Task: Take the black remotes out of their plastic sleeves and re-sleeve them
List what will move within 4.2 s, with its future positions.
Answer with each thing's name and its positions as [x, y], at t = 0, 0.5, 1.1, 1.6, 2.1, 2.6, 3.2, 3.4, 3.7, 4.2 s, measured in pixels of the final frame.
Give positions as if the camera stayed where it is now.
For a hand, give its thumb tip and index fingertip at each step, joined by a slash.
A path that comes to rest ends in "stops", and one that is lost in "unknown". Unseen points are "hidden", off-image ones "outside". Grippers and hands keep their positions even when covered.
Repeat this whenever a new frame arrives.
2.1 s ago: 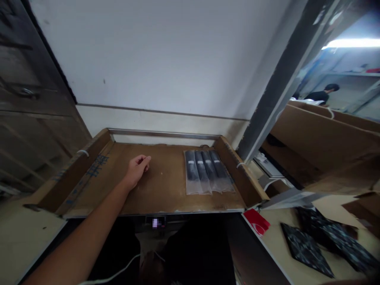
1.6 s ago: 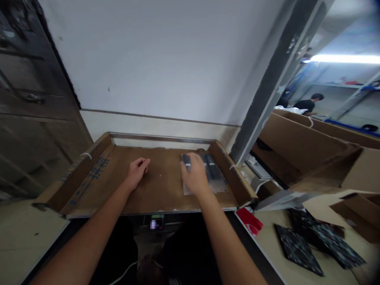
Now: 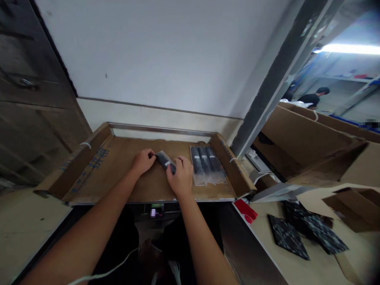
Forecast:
right hand: [169, 169]/[172, 165] [171, 206]/[170, 200] [165, 210]/[162, 206] [164, 211]/[163, 205] [164, 211]/[164, 207] [162, 214]/[161, 210] stops

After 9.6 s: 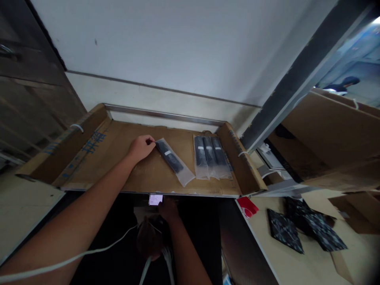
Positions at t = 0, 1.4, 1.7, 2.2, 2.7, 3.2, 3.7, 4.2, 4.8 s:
black remote with white label: [170, 158] [170, 158] [170, 158] [170, 158] [170, 158] [170, 157] [167, 153] [166, 147] [161, 149]
translucent plastic sleeve: [175, 162] [175, 162] [175, 162] [175, 162] [175, 162] [174, 163] [168, 154] [167, 148] [164, 150]
left hand: [154, 143]/[155, 144] [154, 143]/[156, 141] [154, 143]/[155, 142] [154, 143]/[155, 142] [154, 143]/[155, 142] [155, 143]/[159, 142] [150, 139]/[155, 139] [150, 131]/[150, 140] [147, 130]/[145, 139]
right hand: [161, 203]/[163, 200] [160, 204]/[160, 197] [160, 203]/[161, 199] [161, 202]/[163, 199] [157, 206]/[155, 204] [157, 215]/[150, 206] [162, 154]/[170, 151] [163, 152]/[170, 148] [162, 154]/[167, 150]

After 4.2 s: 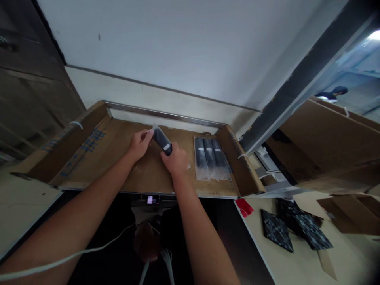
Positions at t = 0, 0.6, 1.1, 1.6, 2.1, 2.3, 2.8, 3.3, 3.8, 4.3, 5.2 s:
black remote with white label: [167, 147] [162, 149] [164, 149] [167, 146] [177, 146] stops
translucent plastic sleeve: [169, 149] [165, 151] [166, 150] [170, 148] [171, 118] [139, 72] [120, 121] [112, 143] [100, 145] [98, 141] [97, 143]
left hand: [152, 131]/[152, 140] [149, 130]/[147, 139] [147, 128]/[145, 139] [153, 122]/[149, 132] [167, 62]/[153, 82] [132, 9]/[119, 28] unknown
right hand: [164, 152]/[171, 149] [162, 154]/[168, 150] [165, 153]/[168, 144] [165, 151]/[171, 145] [173, 149]/[177, 143] [176, 149]/[178, 147] stops

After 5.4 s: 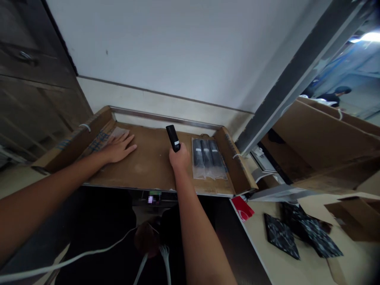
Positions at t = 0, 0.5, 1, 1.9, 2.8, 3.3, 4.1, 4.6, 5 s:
black remote with white label: [176, 145] [176, 145] [176, 145] [164, 138] [126, 136] [126, 134] [115, 142] stops
black remote with white label: [198, 154] [198, 154] [198, 154] [198, 154] [198, 154] [198, 154] [198, 154] [197, 147] [183, 151]
translucent plastic sleeve: [199, 158] [199, 158] [199, 158] [199, 158] [199, 158] [199, 158] [199, 158] [197, 152] [185, 154]
left hand: [136, 146]/[133, 136] [135, 136]/[129, 129] [134, 134]/[125, 126] [165, 130]/[166, 130] [131, 139]/[122, 135] [131, 138]/[123, 133] [164, 146]/[162, 147] [162, 144]/[161, 147] [161, 143]/[160, 147]
right hand: [173, 149]/[176, 147] [173, 149]/[176, 148] [173, 149]/[176, 148] [175, 143]/[176, 142] [175, 143]/[174, 144] [176, 143]/[174, 144] [179, 144]/[177, 145] [190, 151]/[198, 148] [181, 154]/[188, 147]

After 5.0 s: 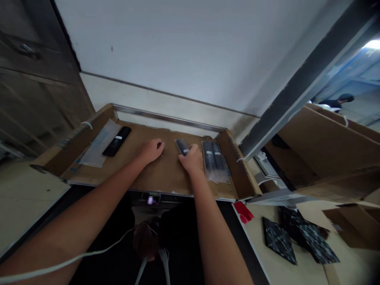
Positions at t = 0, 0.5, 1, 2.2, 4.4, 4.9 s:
black remote with white label: [186, 152] [174, 153] [175, 153] [177, 150] [170, 149] [168, 149]
translucent plastic sleeve: [188, 156] [179, 157] [179, 158] [177, 151] [105, 144] hidden
left hand: [164, 143]/[162, 147] [162, 138]/[163, 142] [160, 142]/[162, 140] [165, 129]/[168, 130] [120, 113]/[109, 108] unknown
right hand: [183, 155]/[191, 148] [173, 158]/[175, 147] [172, 156]/[175, 146] [175, 156]/[183, 148] [179, 158]/[180, 154] [179, 158]/[179, 154]

